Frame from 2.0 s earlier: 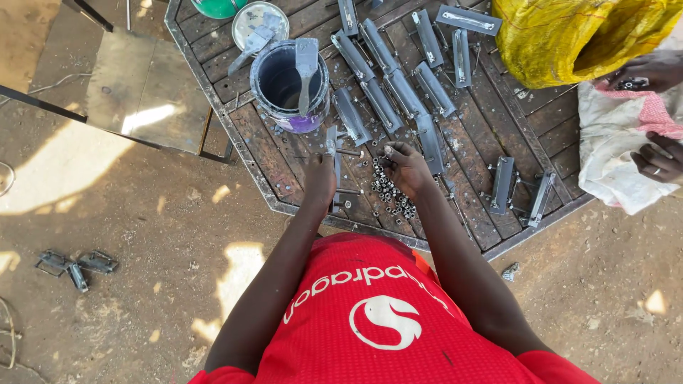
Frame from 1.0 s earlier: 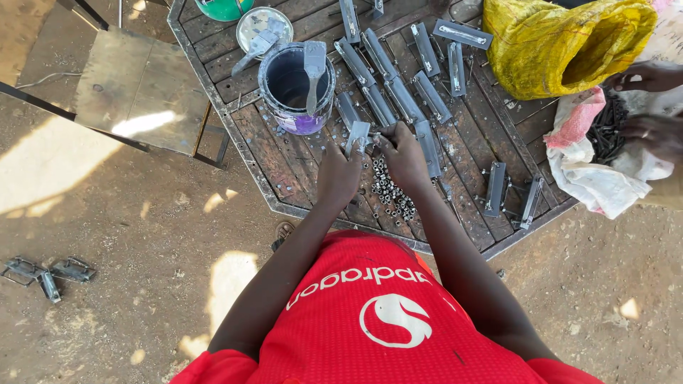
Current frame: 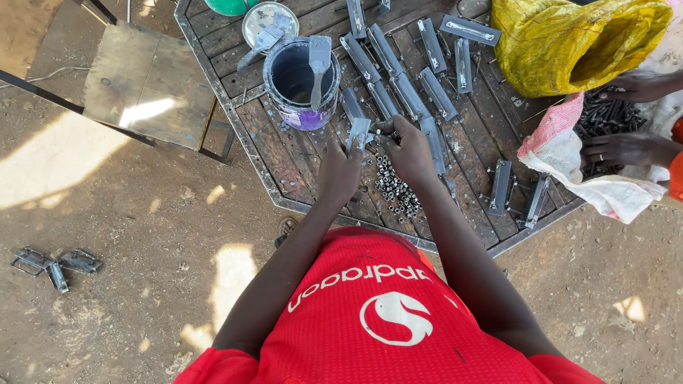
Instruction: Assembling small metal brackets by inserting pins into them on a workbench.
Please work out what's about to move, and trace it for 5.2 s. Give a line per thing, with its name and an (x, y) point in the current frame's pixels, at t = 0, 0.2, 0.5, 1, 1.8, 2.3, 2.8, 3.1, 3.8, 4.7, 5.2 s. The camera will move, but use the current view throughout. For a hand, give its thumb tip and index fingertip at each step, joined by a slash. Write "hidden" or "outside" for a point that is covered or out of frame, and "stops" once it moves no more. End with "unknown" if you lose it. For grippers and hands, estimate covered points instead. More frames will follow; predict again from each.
grey metal bracket with bolts: (355, 142) (360, 144) (359, 141) (360, 132) (364, 130) (374, 139) (388, 153) (455, 158) (502, 164) (511, 155) (511, 155)
left hand: (358, 142)/(333, 140) (361, 146)/(336, 143) (357, 142)/(341, 143) (364, 138)/(345, 140) (370, 132)/(349, 130) (370, 141)/(344, 135) (384, 162)/(354, 166) (440, 169)/(422, 174) (442, 171)/(431, 176) (415, 168)/(407, 174) (432, 153)/(419, 157)
right hand: (379, 135)/(379, 127) (381, 132)/(383, 135) (384, 135)/(383, 130) (395, 123)/(387, 147) (398, 119)/(393, 134) (402, 126)/(391, 144) (386, 193)/(392, 175) (426, 203)/(442, 190) (495, 172)/(499, 172) (441, 147)/(447, 155) (434, 148)/(437, 150)

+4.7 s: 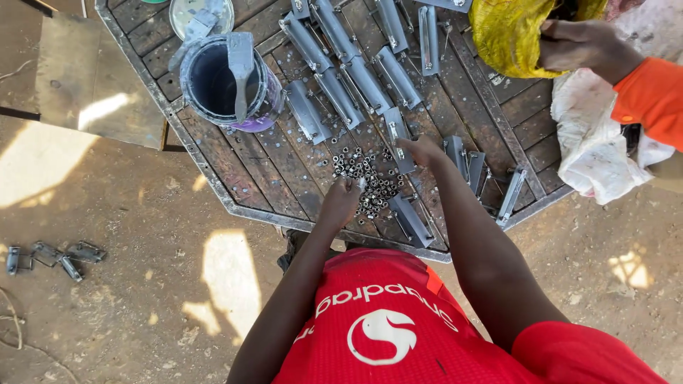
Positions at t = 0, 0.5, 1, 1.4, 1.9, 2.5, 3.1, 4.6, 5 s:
grey metal bracket with bolts: (399, 140) (390, 149) (322, 177) (329, 178) (359, 167) (428, 176) (426, 191) stops
grey metal bracket with bolts: (411, 221) (411, 221) (411, 221) (411, 221) (411, 221) (411, 221) (411, 221) (379, 216) (333, 202)
left hand: (357, 181)/(354, 184) (367, 170)/(360, 170) (324, 155)/(314, 163) (311, 158)/(331, 160) (370, 167)/(354, 169) (392, 170)/(388, 168) (390, 204)/(388, 214) (378, 198)/(368, 194) (331, 179)/(334, 181)
right hand: (403, 142)/(413, 147) (377, 157)/(389, 154) (350, 176)/(344, 168) (362, 177)/(364, 171) (367, 205)/(378, 188) (423, 197)/(444, 187) (429, 222)/(430, 219) (379, 224)/(383, 214) (393, 189)/(387, 185)

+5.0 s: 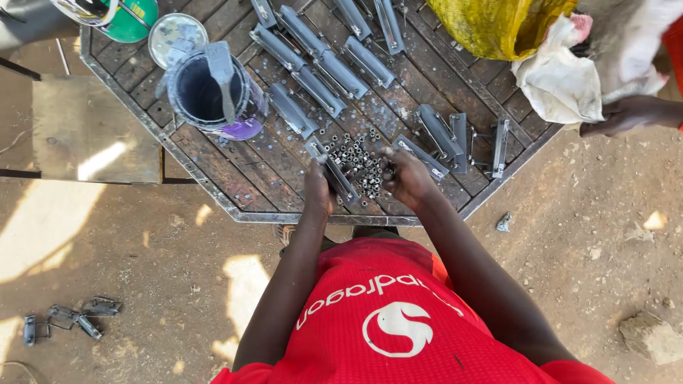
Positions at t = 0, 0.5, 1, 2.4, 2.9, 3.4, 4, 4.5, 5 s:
grey metal bracket with bolts: (333, 172) (298, 171) (274, 157) (269, 152) (264, 157) (264, 156) (267, 155) (262, 157) (269, 154)
left hand: (327, 158)/(331, 161) (283, 155)/(297, 154) (254, 139)/(261, 136) (252, 135)/(260, 136) (248, 140)/(250, 136) (251, 140)/(251, 132) (248, 138)/(250, 133) stops
right hand: (386, 151)/(380, 150) (338, 169)/(330, 168) (304, 169)/(296, 154) (300, 176)/(296, 165) (296, 177)/(294, 166) (295, 162)/(303, 178) (287, 174)/(294, 161) (289, 174)/(299, 173) (316, 174)/(307, 155)

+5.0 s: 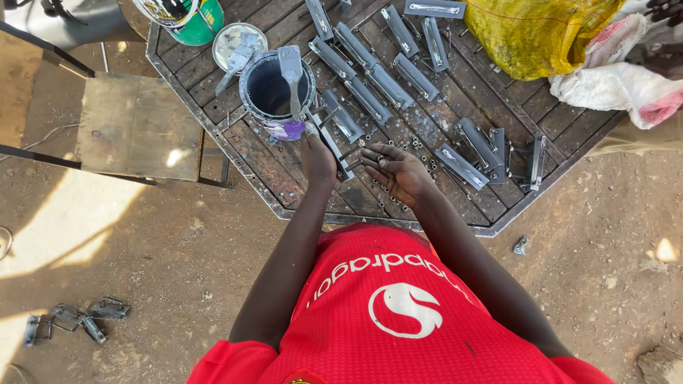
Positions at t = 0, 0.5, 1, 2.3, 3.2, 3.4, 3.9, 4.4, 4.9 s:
grey metal bracket with bolts: (330, 146) (325, 143) (323, 144) (333, 144) (335, 151) (332, 157) (314, 170) (332, 164) (355, 168)
left hand: (309, 130)/(306, 130) (307, 130)/(304, 128) (305, 129)/(302, 129) (315, 126)/(318, 125) (316, 130)/(319, 133) (310, 139)/(312, 139) (298, 160)/(303, 161) (315, 152)/(313, 154) (338, 156)/(333, 157)
right hand: (380, 164)/(372, 147) (363, 155)/(359, 151) (358, 158)/(353, 155) (364, 159)/(359, 169) (364, 171)/(362, 172) (378, 160)/(374, 178) (403, 168)/(401, 156) (410, 166)/(409, 157) (406, 164)/(407, 159)

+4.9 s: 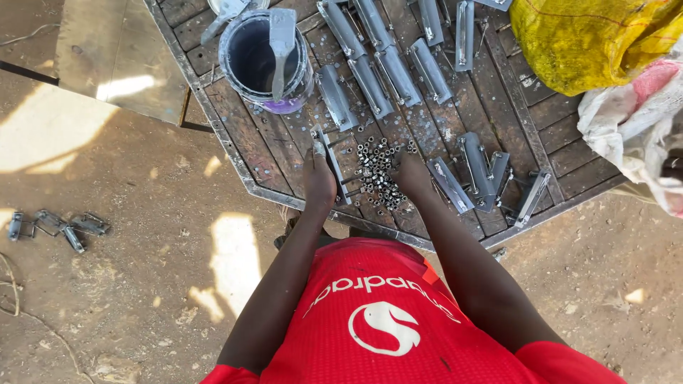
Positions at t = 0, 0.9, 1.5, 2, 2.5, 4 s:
grey metal bracket with bolts: (333, 167) (346, 171) (353, 170) (358, 171) (356, 176) (365, 185)
left hand: (316, 152)/(313, 148) (337, 154)/(331, 150) (343, 155)/(340, 151) (351, 158)/(346, 151) (349, 166)/(345, 157) (356, 166)/(352, 159)
right hand: (393, 170)/(397, 164) (378, 152)/(377, 142) (388, 154)/(384, 143) (392, 143)/(387, 157) (386, 155)/(384, 154) (407, 152)/(400, 153)

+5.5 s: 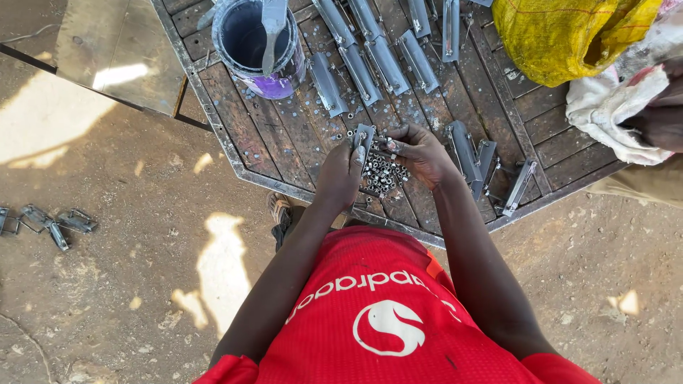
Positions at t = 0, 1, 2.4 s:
grey metal bracket with bolts: (360, 158) (364, 149) (415, 132)
left hand: (358, 151)/(357, 157) (360, 141)/(360, 145) (422, 128)/(387, 127)
right hand: (389, 141)/(390, 134) (392, 123)/(390, 133) (409, 171)/(434, 134)

